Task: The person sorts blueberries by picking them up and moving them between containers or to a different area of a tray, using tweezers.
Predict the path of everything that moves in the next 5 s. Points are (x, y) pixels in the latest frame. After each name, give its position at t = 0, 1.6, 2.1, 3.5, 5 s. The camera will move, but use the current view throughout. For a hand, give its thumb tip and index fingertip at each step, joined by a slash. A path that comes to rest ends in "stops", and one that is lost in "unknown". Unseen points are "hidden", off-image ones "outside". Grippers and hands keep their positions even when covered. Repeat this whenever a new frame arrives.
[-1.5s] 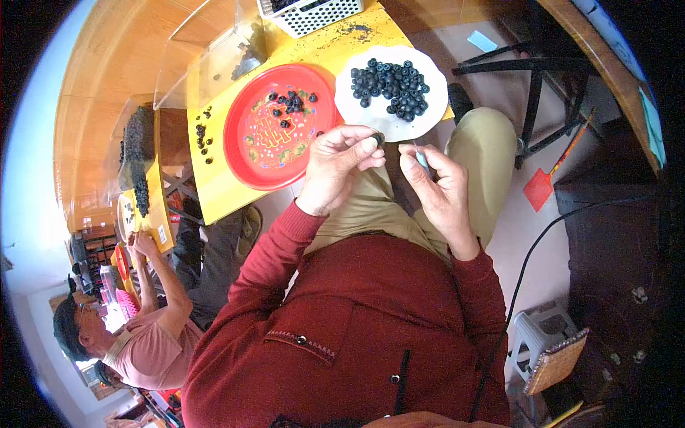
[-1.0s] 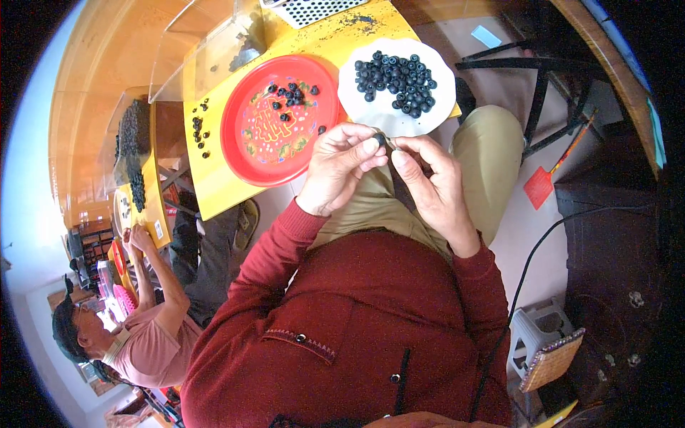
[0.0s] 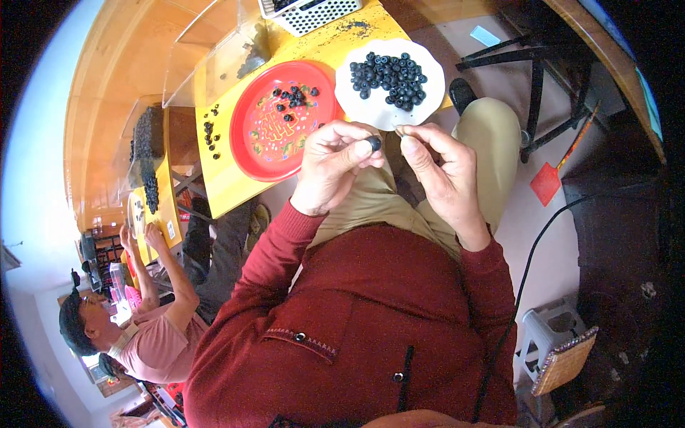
teal-handled tweezers tool: (410, 139) (406, 169) (415, 171) (436, 171) hidden
blueberry: (374, 142) (253, 132) hidden (275, 115) (275, 115)
blueberry: (364, 94) (364, 94) (364, 94) (371, 103) (372, 133)
left hand: (363, 147)/(364, 137) (252, 138)/(247, 135) (281, 125)/(276, 118) (370, 111)/(371, 101) (358, 133)/(367, 127)
right hand: (405, 142)/(402, 132) (385, 162)/(380, 159) (391, 168)/(386, 166) (421, 172)/(416, 162) unknown

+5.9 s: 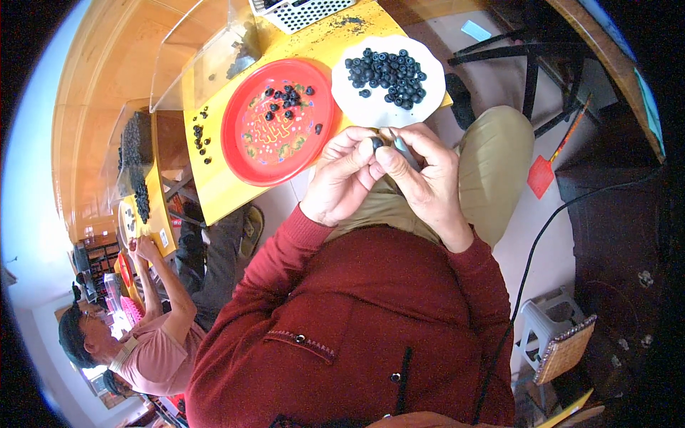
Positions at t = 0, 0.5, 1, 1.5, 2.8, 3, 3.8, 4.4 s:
teal-handled tweezers tool: (402, 149) (408, 146) (413, 153) (436, 163) (427, 147) (417, 142) (424, 155) (438, 153)
blueberry: (376, 142) (371, 157) (303, 106) hidden hidden hidden hidden hidden
blueberry: (365, 93) (365, 93) (365, 93) (370, 94) (391, 116) (395, 123) (414, 142) (430, 159)
left hand: (363, 143)/(374, 136) (355, 156)/(366, 148) (303, 111)/(299, 104) (369, 99)/(366, 90) (373, 121)/(378, 109) (375, 127)/(381, 115) (388, 139)/(395, 130) (394, 150)/(402, 142)
right hand: (384, 150)/(386, 131) (390, 144)/(384, 149) (397, 153)/(392, 157) (418, 160)/(412, 162) (419, 146)/(415, 137) (415, 145)/(411, 128) (420, 159)/(416, 138) (432, 161)/(428, 138)

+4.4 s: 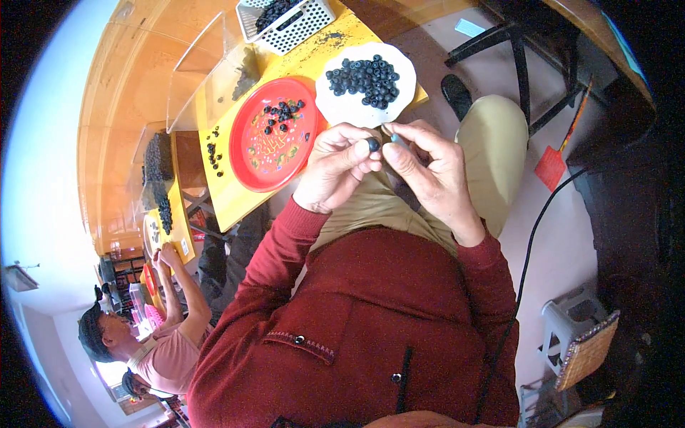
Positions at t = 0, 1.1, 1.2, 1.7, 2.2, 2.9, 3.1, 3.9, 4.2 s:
teal-handled tweezers tool: (398, 141) (416, 162) (415, 162) (423, 167) (432, 172) (441, 172) (443, 172) (445, 176) (449, 178)
blueberry: (371, 143) (295, 134) (290, 129) hidden hidden hidden hidden hidden hidden
blueberry: hidden hidden hidden hidden hidden (371, 108) (368, 110) (343, 99) (347, 103)
left hand: (358, 145)/(366, 137) (304, 140)/(302, 134) (299, 135)/(297, 131) (298, 127)/(296, 122) (353, 115)/(352, 102) (367, 114)/(368, 106) (364, 114)/(368, 108) (335, 104)/(339, 95) (341, 111)/(342, 97)
right hand: (390, 149)/(389, 130) (396, 155)/(391, 155) (396, 156)/(392, 155) (407, 163)/(402, 160) (419, 168)/(414, 168) (428, 167)/(422, 168) (430, 168)/(425, 168) (433, 170)/(428, 171) (435, 172)/(430, 172)

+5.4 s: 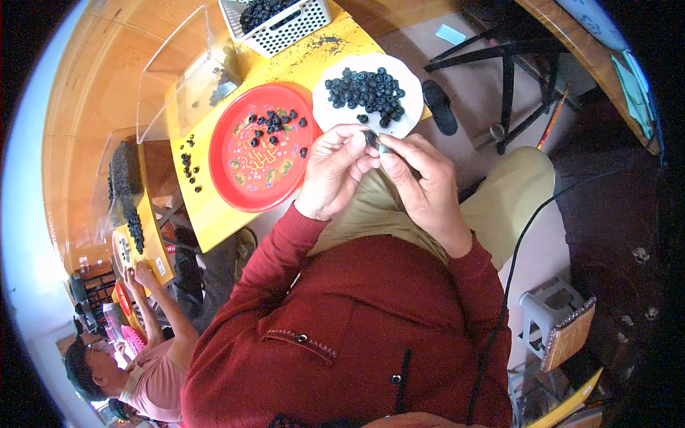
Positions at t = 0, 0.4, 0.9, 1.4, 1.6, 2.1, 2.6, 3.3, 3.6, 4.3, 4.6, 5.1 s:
teal-handled tweezers tool: (387, 152) (386, 149) (397, 150) (422, 160) (429, 164) (441, 168) (437, 172) (452, 171) (452, 170) (448, 169) (450, 171) (443, 169)
blueberry: (369, 137) (368, 140) (367, 147) (385, 163) (386, 166) (350, 160) (256, 141) hidden hidden hidden hidden hidden
left hand: (353, 137)/(365, 128) (352, 139)/(364, 131) (354, 147)/(362, 141) (370, 163)/(377, 155) (374, 164)/(381, 157) (338, 165)/(340, 156) (261, 153)/(256, 146) (354, 121)/(356, 108) (361, 127)/(364, 120) (362, 128)/(364, 119) (355, 123)/(359, 113) (361, 130)/(365, 122)
right hand: (388, 156)/(385, 139) (387, 154)/(383, 137) (390, 153)/(386, 138) (398, 156)/(386, 157) (399, 162)/(389, 161) (411, 159)/(402, 160) (414, 167)/(404, 167) (429, 163)/(419, 161) (430, 162)/(420, 160) (427, 161)/(418, 160) (428, 164)/(420, 162) (423, 159)/(423, 150)

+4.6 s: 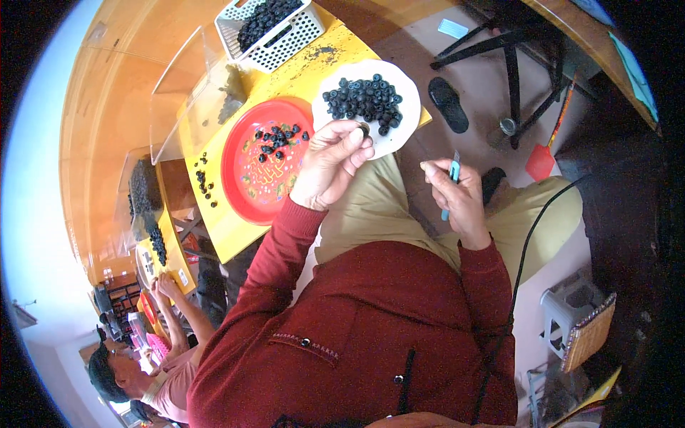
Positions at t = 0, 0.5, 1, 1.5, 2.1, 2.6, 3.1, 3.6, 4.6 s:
teal-handled tweezers tool: (453, 175) (445, 174) (389, 159) (395, 160) (395, 168) (397, 172) (404, 181) (413, 185) (422, 181)
blueberry: (363, 129) (366, 138) (372, 145) (373, 153) (373, 163) (378, 171) (388, 178) (392, 181) (391, 195)
left hand: (352, 136)/(355, 124) (358, 142)/(362, 134) (362, 148)/(364, 136) (364, 157)/(368, 145) (364, 167)/(367, 154) (366, 174)/(371, 160) (372, 175)/(382, 163) (373, 178)/(383, 165) (373, 192)/(380, 181)
right hand: (430, 169)/(422, 168) (424, 166)/(424, 156) (385, 163)/(384, 146) (392, 164)/(391, 148) (391, 175)/(390, 159) (398, 175)/(392, 159) (394, 189)/(399, 167) (399, 190)/(405, 174) (404, 180)/(398, 185)

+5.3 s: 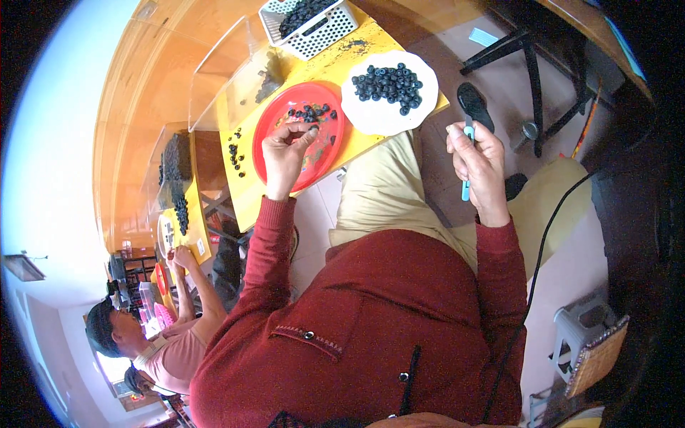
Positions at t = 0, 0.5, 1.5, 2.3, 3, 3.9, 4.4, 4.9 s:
teal-handled tweezers tool: (469, 139) (474, 141) (480, 140) (462, 144) (424, 136) (423, 141) (425, 144) (440, 137)
blueberry: (405, 110) (405, 110) (400, 111) (383, 112) (393, 118) (406, 129) (406, 133) (406, 141)
left hand: (314, 133)/(312, 128) (351, 116)/(349, 108) (400, 120)/(404, 109) (373, 112)/(382, 108) (382, 121)/(391, 112) (394, 130)/(403, 123) (395, 132)/(403, 127) (392, 141)/(404, 135)
right hand: (457, 130)/(452, 133) (463, 131)/(458, 132) (469, 130)/(464, 132) (450, 136)/(447, 140) (424, 138)/(422, 121) (419, 146)/(420, 130) (421, 148)/(422, 133) (438, 140)/(436, 125)

